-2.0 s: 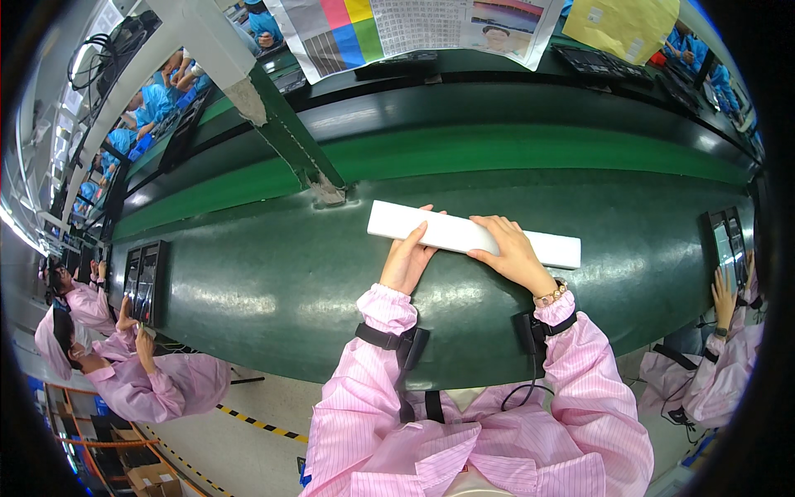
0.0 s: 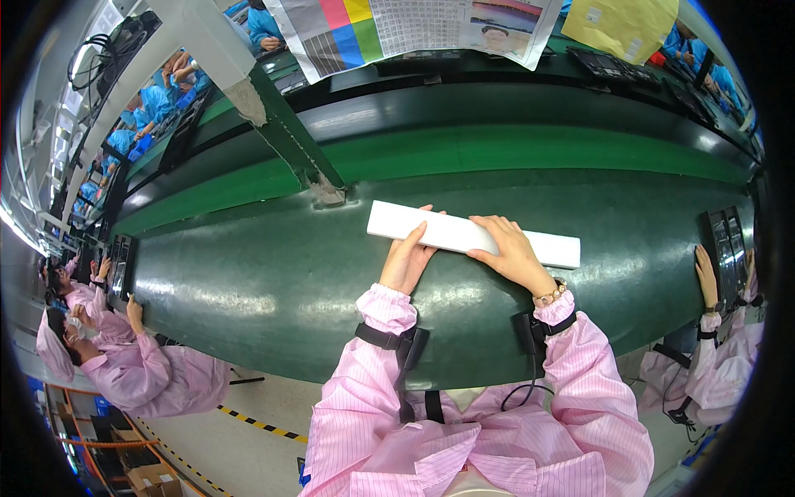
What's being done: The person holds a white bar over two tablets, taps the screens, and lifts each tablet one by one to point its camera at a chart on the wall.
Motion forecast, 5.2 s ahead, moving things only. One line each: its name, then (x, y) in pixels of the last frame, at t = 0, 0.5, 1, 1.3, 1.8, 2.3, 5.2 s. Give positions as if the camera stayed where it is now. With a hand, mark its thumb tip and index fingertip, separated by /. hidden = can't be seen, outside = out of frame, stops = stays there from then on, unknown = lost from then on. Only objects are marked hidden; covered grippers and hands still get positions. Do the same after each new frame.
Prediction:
long white bar: hidden hidden hidden (473, 236) (472, 235) hidden (473, 255)

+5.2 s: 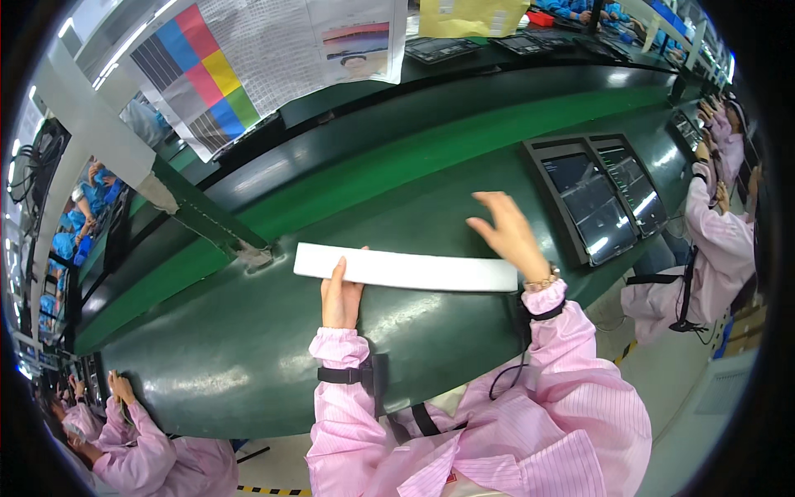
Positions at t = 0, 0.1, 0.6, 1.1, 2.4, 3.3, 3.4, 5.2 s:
long white bar: (406, 271) (407, 287) (386, 316) (385, 318) (337, 338) (341, 319) (348, 315) (536, 206)
black two-slot tray: (609, 195) (609, 195) (611, 194) (523, 235) (443, 274) stops
black tablet: (588, 205) (588, 205) (593, 201) (486, 250) (397, 298) stops
black tablet: (632, 189) (632, 189) (637, 193) (568, 234) (490, 256) stops
left hand: (341, 258)/(352, 248) (339, 256)/(351, 251) (364, 284)/(340, 261) (391, 364)/(370, 332) (352, 347)/(320, 318) (343, 343)/(339, 333) (355, 339)/(348, 327) (512, 344)/(516, 310)
right hand: (475, 224)/(480, 197) (519, 218)/(527, 194) (562, 218)/(567, 208) (433, 282)/(439, 266) (502, 242)/(493, 215) (435, 381)/(416, 340) (431, 391)/(411, 347) (577, 239)/(572, 229)

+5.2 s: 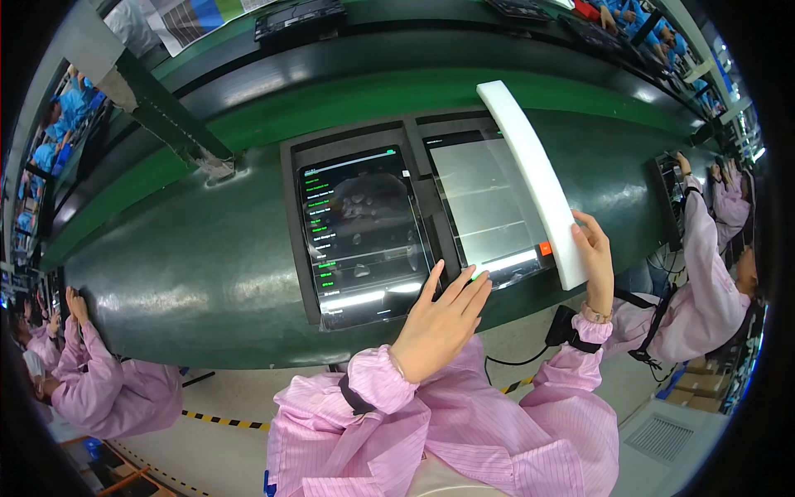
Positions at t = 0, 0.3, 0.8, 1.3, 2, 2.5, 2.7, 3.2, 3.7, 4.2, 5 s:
long white bar: (537, 176) (567, 160) (547, 166) (542, 175) stops
black tablet: (365, 235) (365, 235) (365, 235) (365, 235) (365, 235) (344, 244) (343, 247) (347, 283) (264, 265) (196, 78) (216, 44)
left hand: (475, 320)/(489, 284) (434, 326)/(443, 282) (309, 237)/(303, 200) (289, 258)/(271, 226) (281, 331)/(281, 307) (301, 259)/(312, 256) (305, 275)/(312, 261) (308, 339)/(320, 315) (268, 329)/(280, 306) (191, 218)/(190, 171) (219, 172)/(232, 155)
right hand: (571, 226)/(567, 214) (589, 210)/(591, 196) (568, 214)/(570, 196) (546, 198)/(552, 172) (482, 193)/(468, 160) (475, 214)/(467, 181) (460, 210)/(455, 181) (451, 123)/(447, 83) (398, 144)/(357, 151) outside outside

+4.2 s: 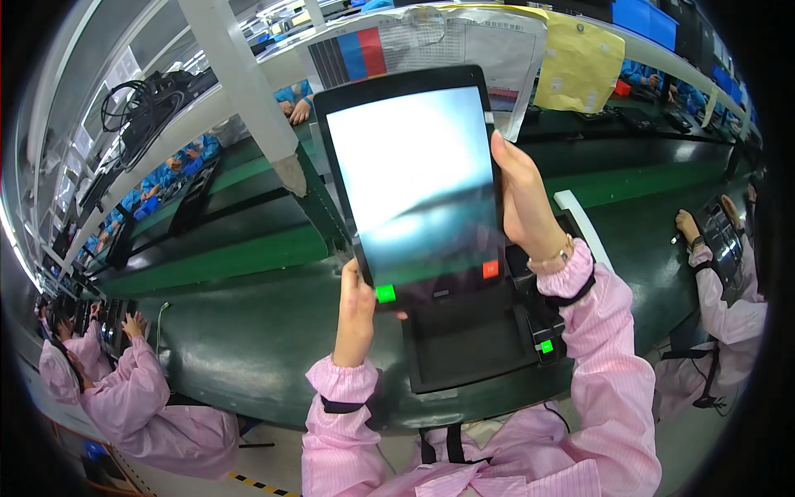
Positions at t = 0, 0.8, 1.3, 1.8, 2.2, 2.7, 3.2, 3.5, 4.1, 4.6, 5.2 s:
black tablet: (417, 193) (409, 169) (416, 182) (437, 232) (451, 236) (438, 245) stops
left hand: (370, 285)/(358, 254) (382, 258)/(386, 248) (382, 264)/(382, 248) (373, 234)/(381, 250) (413, 332)/(377, 284) (411, 362)/(361, 318) (418, 365)/(373, 320) (420, 365)/(374, 319) (415, 362)/(375, 319) stops
right hand: (496, 131)/(464, 138) (481, 109)/(453, 115) (494, 123)/(467, 127) (518, 175)/(494, 176) (544, 180)/(508, 173) (549, 184)/(509, 183) stops

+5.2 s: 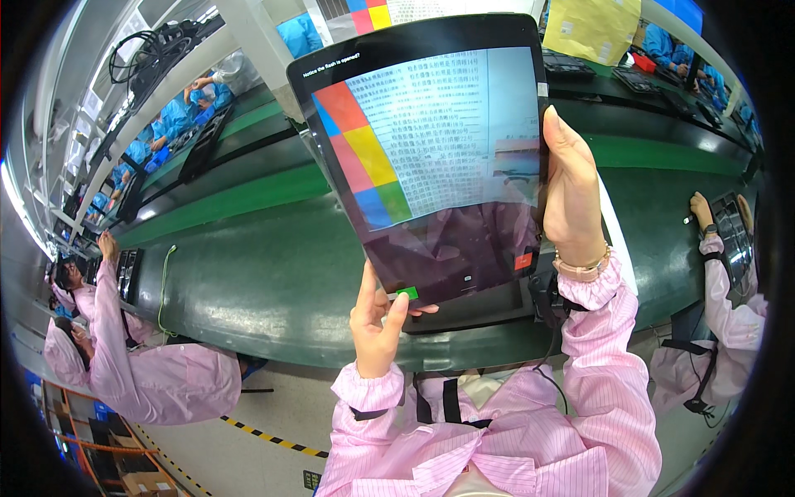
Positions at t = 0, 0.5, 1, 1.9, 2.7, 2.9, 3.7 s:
black tablet: (432, 163) (434, 166) (423, 197) (463, 253) (458, 251) (458, 251) hidden
black tablet: (545, 281) (545, 281) (545, 281) (545, 281) (564, 241) (565, 235) (471, 234)
left hand: (404, 297)/(369, 250) (404, 296)/(363, 253) (355, 290)/(380, 260) (405, 271)/(425, 272) (402, 255)/(406, 244) (405, 259)/(401, 239) (434, 289)/(426, 258)
right hand: (553, 111)/(511, 110) (555, 111)/(513, 107) (538, 145)/(499, 142) (637, 213)/(619, 213) (602, 289)/(579, 311) (607, 269)/(588, 280) (529, 332)/(517, 328)

